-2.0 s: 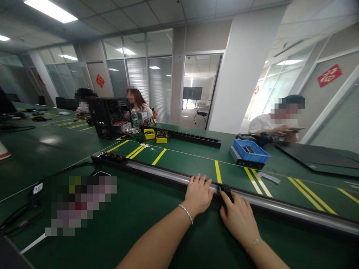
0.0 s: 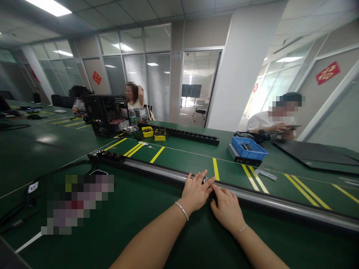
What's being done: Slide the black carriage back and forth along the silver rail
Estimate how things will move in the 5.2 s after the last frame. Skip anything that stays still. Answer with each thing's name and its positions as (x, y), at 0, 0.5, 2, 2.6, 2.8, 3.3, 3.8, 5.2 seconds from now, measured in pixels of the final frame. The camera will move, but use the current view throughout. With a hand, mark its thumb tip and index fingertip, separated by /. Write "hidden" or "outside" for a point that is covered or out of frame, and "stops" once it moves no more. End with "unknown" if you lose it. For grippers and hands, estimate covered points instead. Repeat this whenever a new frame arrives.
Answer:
black carriage: (203, 180) (202, 180) (190, 178) (181, 176) (177, 174) (168, 172) (162, 170) (152, 167)
left hand: (211, 189)/(215, 178) (210, 187)/(210, 182) (204, 198)/(196, 179) (202, 195)/(191, 179) (199, 192)/(188, 178) (191, 184)/(180, 179) (183, 177)/(174, 178) (174, 175)/(163, 174)

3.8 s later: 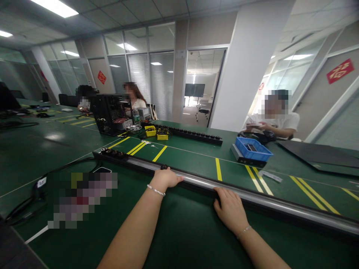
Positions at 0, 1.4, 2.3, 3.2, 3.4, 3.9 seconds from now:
black carriage: (164, 169) (155, 166) (147, 164) (133, 161) (129, 158) (125, 158)
left hand: (185, 177)/(176, 177) (176, 174)/(165, 173) (171, 165)/(157, 166) (149, 159)/(140, 160) (145, 158)/(137, 159) (140, 156)/(133, 157)

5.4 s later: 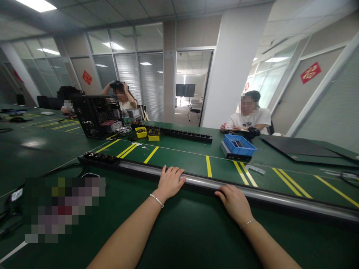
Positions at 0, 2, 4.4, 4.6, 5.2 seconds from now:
black carriage: hidden hidden (305, 204) (304, 203) (291, 199)
left hand: (185, 177)/(185, 171) (176, 172)/(177, 169) stops

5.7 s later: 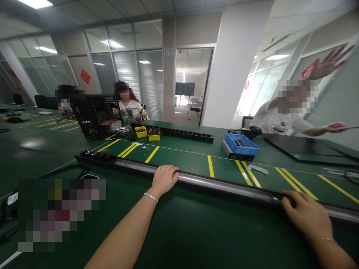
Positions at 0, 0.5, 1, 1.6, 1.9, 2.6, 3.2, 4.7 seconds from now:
black carriage: (286, 199) (279, 197) (272, 196) (267, 194) (258, 192) (249, 191) (240, 189) (222, 186)
right hand: (284, 196)/(283, 193) (277, 193)/(276, 192) (269, 192)/(269, 189) (266, 192)/(264, 189) (258, 191)/(256, 186) (252, 194)/(249, 187) (241, 192)/(240, 183) (222, 187)/(223, 181)

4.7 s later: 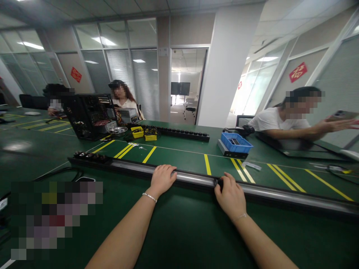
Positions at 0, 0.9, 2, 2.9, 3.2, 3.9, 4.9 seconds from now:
black carriage: (219, 183) (213, 182) (204, 180) (198, 178) (198, 178) (197, 177) (189, 176)
left hand: (176, 173)/(177, 169) (176, 173)/(176, 169) (176, 173)/(176, 169) (176, 172)/(176, 168) (198, 191)/(202, 178) (198, 193)/(202, 182) (198, 189)/(201, 181)
right hand: (219, 184)/(220, 179) (214, 189)/(214, 178) (211, 195)/(203, 180) (208, 195)/(201, 182) (209, 196)/(202, 182) (209, 195)/(204, 184) (210, 194)/(205, 184)

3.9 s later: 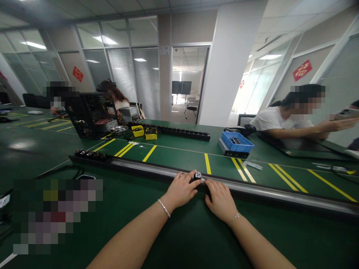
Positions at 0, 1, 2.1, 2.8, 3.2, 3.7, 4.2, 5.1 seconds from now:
black carriage: (197, 176) (189, 175) (179, 174) (171, 172) (166, 171) (158, 169) (152, 167) (144, 166)
left hand: (197, 192)/(202, 181) (198, 188)/(201, 180) (188, 189)/(188, 176) (181, 186)/(176, 172) (184, 189)/(172, 171) (177, 182)/(164, 169) (172, 179)/(160, 171) (166, 175)/(153, 170)

